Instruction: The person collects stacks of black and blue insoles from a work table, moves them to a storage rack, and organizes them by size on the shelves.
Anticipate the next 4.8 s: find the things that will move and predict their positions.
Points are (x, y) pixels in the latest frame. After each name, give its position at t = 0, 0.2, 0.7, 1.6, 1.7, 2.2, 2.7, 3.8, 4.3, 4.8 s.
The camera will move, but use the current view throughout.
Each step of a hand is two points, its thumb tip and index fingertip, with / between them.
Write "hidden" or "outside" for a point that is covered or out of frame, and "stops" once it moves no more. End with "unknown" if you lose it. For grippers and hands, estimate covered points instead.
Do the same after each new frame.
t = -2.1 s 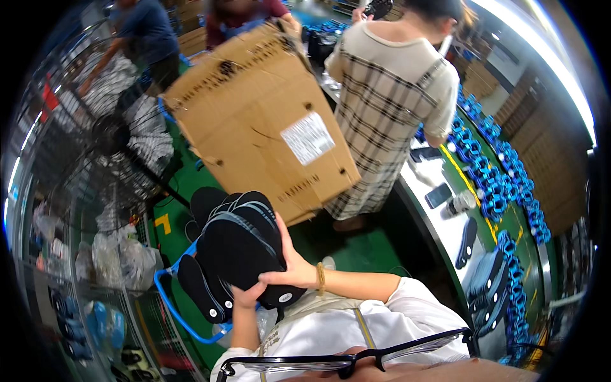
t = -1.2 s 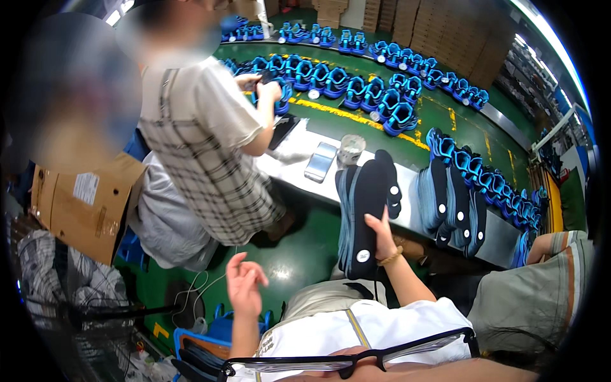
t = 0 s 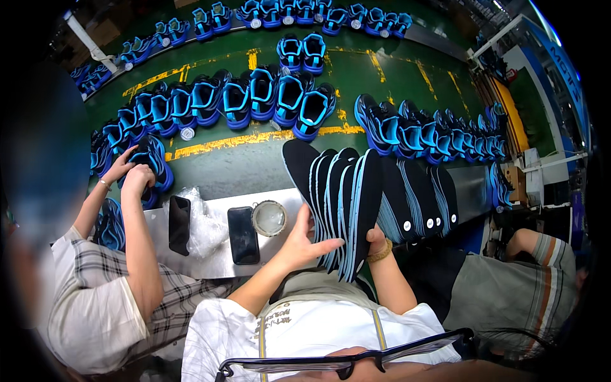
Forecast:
stack of black and blue insoles: (342, 210) (348, 203) (363, 198) (281, 219) (280, 220) (301, 214) (276, 213) stops
roll of clear tape: (270, 219) (270, 219) (271, 224) (212, 251) (210, 246) (270, 239) (244, 237) stops
left hand: (337, 243)/(316, 200) (329, 235)/(316, 203) (284, 240)/(275, 205) (224, 259)/(192, 240) (223, 254)/(193, 234) (286, 251)/(266, 222) (261, 247)/(234, 218) (329, 229)/(302, 218) (330, 223)/(300, 213) (335, 230)/(303, 219)
right hand: (367, 235)/(344, 204) (376, 225)/(348, 199) (377, 206)/(367, 191) (280, 223)/(298, 198) (279, 223)/(298, 198) (306, 217)/(315, 199) (276, 218)/(299, 204) (331, 229)/(346, 212) (340, 235)/(337, 219) (315, 192)/(318, 169)

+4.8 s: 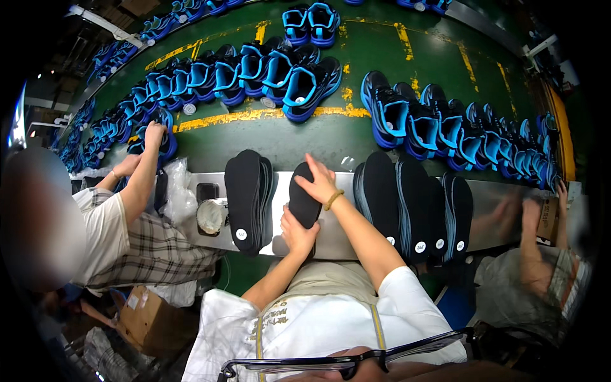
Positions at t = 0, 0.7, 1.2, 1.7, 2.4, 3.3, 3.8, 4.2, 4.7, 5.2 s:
black insole with white sticker: (304, 202) (300, 213) (310, 239) hidden hidden hidden hidden hidden hidden hidden
left hand: (317, 223)/(284, 205) (314, 221)/(284, 197) (381, 269)/(382, 244) outside outside unknown
right hand: (299, 180)/(307, 155) (306, 198)/(312, 175) (366, 308)/(374, 302) (385, 360)/(388, 356) outside unknown

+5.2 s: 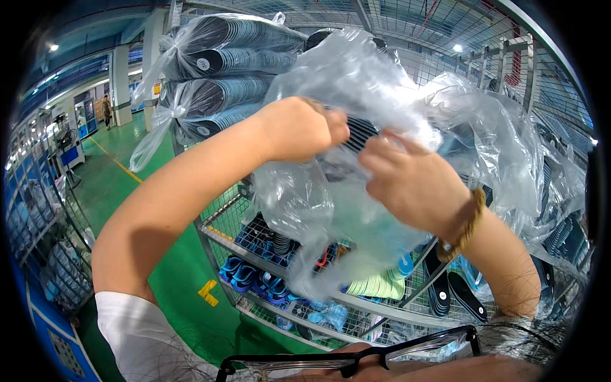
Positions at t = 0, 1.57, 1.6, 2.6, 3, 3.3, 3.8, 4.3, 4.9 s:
clear plastic bag: (339, 158) (364, 157) (363, 160) (297, 200) (318, 195) (338, 198) (329, 201) (324, 197) (310, 211)
thick stack of black and blue insoles: (355, 136) (340, 131) (339, 131) (271, 171) (290, 164) (287, 159) (284, 167) (278, 164) (261, 192)
small stack of black and blue insoles: hidden hidden hidden hidden hidden (365, 163) (345, 157) (340, 153) (322, 149)
left hand: (329, 139)/(331, 135) (320, 122)/(319, 135) (319, 119)/(318, 134) (280, 189)/(296, 176) (306, 193)/(312, 172) (301, 185)/(307, 166) (300, 176)/(290, 155) (290, 195)/(310, 194) (273, 214)/(289, 212)
right hand: (380, 189)/(384, 186) (360, 121)/(380, 122) (359, 124)/(379, 125) (325, 223)/(310, 175) (364, 197)/(353, 162) (418, 204)/(404, 179) (337, 169)/(365, 151) (303, 219)/(333, 170) (329, 218)/(358, 176)

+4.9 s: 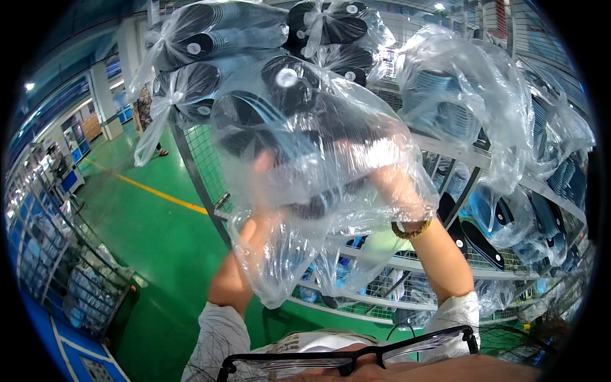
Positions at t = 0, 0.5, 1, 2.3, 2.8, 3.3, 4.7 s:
clear plastic bag: (320, 172) (321, 211) (437, 300) hidden hidden hidden hidden
thick stack of black and blue insoles: (272, 153) (304, 210) (399, 299) hidden hidden hidden hidden
small stack of black and blue insoles: (325, 105) (366, 179) (486, 302) hidden hidden hidden hidden
left hand: (286, 175)/(301, 172) (272, 277)/(282, 272) (322, 323)/(325, 324) (526, 376)/(522, 378) unknown
right hand: (342, 169)/(362, 127) (368, 230)/(382, 195) (469, 334)/(474, 307) unknown

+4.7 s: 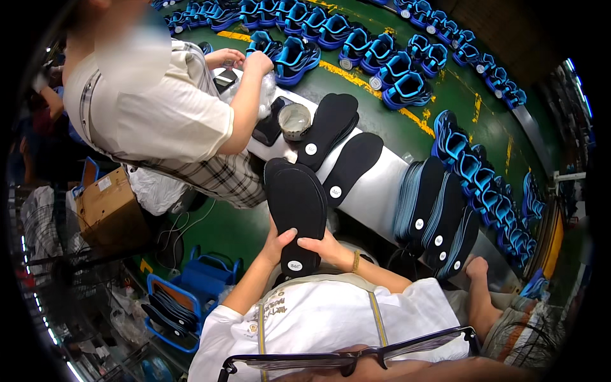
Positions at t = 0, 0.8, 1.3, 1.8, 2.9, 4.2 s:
clear plastic bag: hidden (281, 262) (288, 281) (250, 348) hidden (251, 357)
thick stack of black and blue insoles: (296, 212) (379, 190) (357, 190) stops
small stack of black and blue insoles: (298, 215) (382, 186) (383, 192) hidden hidden hidden
left hand: (294, 234)/(285, 203) (277, 288)/(268, 283) (297, 311)/(296, 309) (263, 353)/(243, 355) (227, 357)/(222, 351) (246, 362)/(244, 360)
right hand: (298, 244)/(304, 207) (394, 186)/(395, 180) (349, 243)/(352, 227) (264, 353)/(258, 351) outside (236, 301)/(238, 278)

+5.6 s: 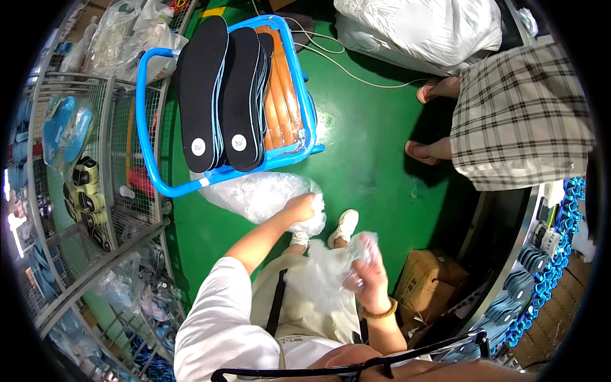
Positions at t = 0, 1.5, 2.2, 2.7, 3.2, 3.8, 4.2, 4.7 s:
clear plastic bag: (329, 272) (331, 224) hidden hidden hidden hidden hidden hidden
large bag stuffed with clear plastic: (263, 197) (280, 206) (294, 257) (222, 289) (232, 276) (217, 276) (255, 251) (269, 249)
left hand: (312, 210)/(315, 197) (318, 230)/(324, 223) (373, 272)/(378, 263) (326, 276)/(336, 263) (316, 278)/(321, 263) (340, 277)/(342, 268) (309, 248)/(309, 239) (343, 272)/(348, 264)
right hand: (356, 264)/(357, 240) (354, 228)/(353, 227) (301, 305)/(286, 283) (308, 281)/(305, 278) (287, 273)/(289, 262) (285, 251)/(288, 232) (286, 250)/(289, 226) (294, 261)/(299, 239)

